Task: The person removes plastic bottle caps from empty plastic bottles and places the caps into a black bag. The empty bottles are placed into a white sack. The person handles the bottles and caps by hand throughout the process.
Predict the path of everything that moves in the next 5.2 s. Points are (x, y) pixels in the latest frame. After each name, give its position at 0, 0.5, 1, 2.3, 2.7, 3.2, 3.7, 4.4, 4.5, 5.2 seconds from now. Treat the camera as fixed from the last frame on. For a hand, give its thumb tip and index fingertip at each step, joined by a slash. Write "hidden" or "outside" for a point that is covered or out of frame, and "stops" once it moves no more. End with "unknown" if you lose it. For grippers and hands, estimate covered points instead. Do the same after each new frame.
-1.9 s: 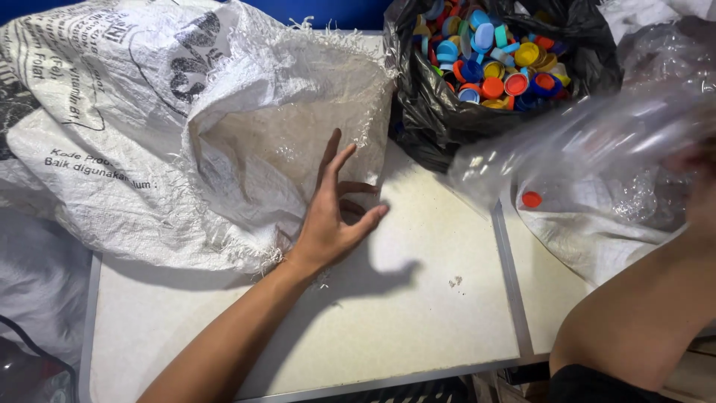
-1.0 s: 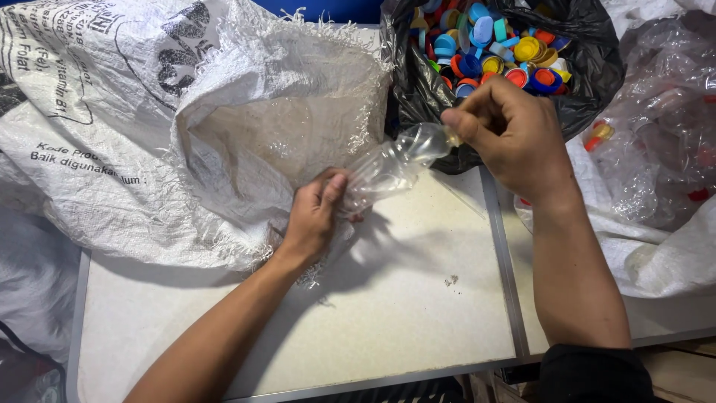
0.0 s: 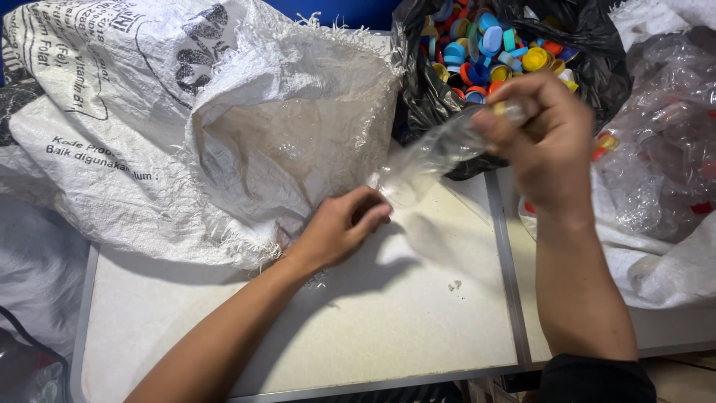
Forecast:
clear plastic bottle with yellow neck ring: (442, 151) (324, 147) (271, 141) hidden hidden hidden hidden hidden hidden hidden
small clear plastic bottle with yellow neck ring: (631, 179) (631, 179) (631, 179) (631, 179) (658, 158) (697, 129) (617, 112) (403, 184) (403, 185) (398, 187)
yellow bottle cap: (606, 142) (606, 142) (606, 142) (606, 142) (631, 122) (661, 98) outside (450, 160) (450, 162) (445, 149)
left hand: (383, 205)/(384, 205) (392, 218)/(387, 210) (389, 227)/(393, 216) (397, 223)/(392, 215) (398, 223)/(391, 216) (397, 223)/(390, 214) (393, 223)/(379, 166) (388, 220)/(380, 182) (386, 217)/(380, 183) (362, 196)/(376, 202)
right hand: (480, 115)/(497, 101) (391, 187)/(382, 161) (308, 172)/(306, 169) (649, 140)/(658, 136) (580, 146)/(597, 122) (635, 113)/(652, 93) (714, 87)/(675, 102) (440, 143)/(453, 151) (440, 145)/(454, 150) (456, 169)/(446, 138)

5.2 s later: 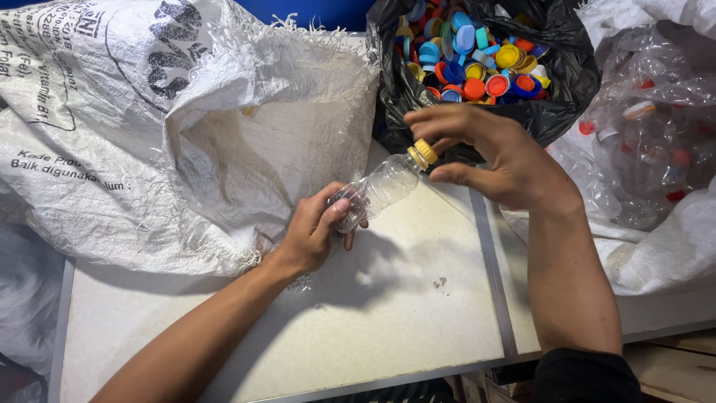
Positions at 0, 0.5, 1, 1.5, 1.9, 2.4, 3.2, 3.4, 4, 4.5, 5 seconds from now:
small clear plastic bottle with yellow neck ring: (378, 190) (383, 192) (388, 196) (388, 195) (377, 183) (403, 248) hidden hidden hidden hidden hidden
yellow bottle cap: (424, 152) (431, 155) (449, 159) (466, 91) stops
left hand: (345, 200)/(360, 206) (350, 204)/(363, 210) (353, 207)/(365, 211) (352, 206)/(363, 210) (353, 203)/(358, 192) (345, 205)/(352, 195) (366, 224)/(368, 218) (364, 223)/(363, 218) (356, 221)/(359, 220) (365, 224)/(367, 219) (370, 224)/(374, 219)
right hand: (433, 171)/(423, 141) (444, 171)/(441, 155) (452, 176)/(444, 155) (544, 59)/(573, 25) (447, 144)/(451, 133) (370, 238)/(354, 177) (251, 136)/(245, 126) (240, 133)/(238, 124) (265, 123)/(276, 124) (453, 190)/(449, 169) (588, 169)/(609, 140)

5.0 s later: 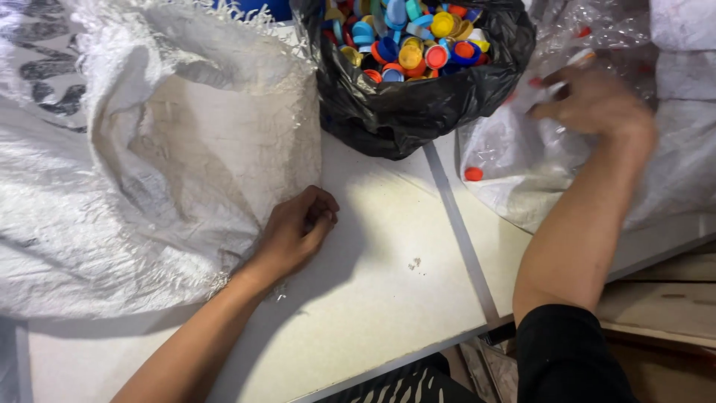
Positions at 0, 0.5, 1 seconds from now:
clear plastic bottle with red cap: (576, 112) (404, 112) (323, 169)
left hand: (328, 214)/(332, 207) (328, 212)/(305, 164) (322, 215)/(282, 163)
right hand: (539, 115)/(555, 81) (417, 139)/(428, 31) (340, 146)/(340, 122)

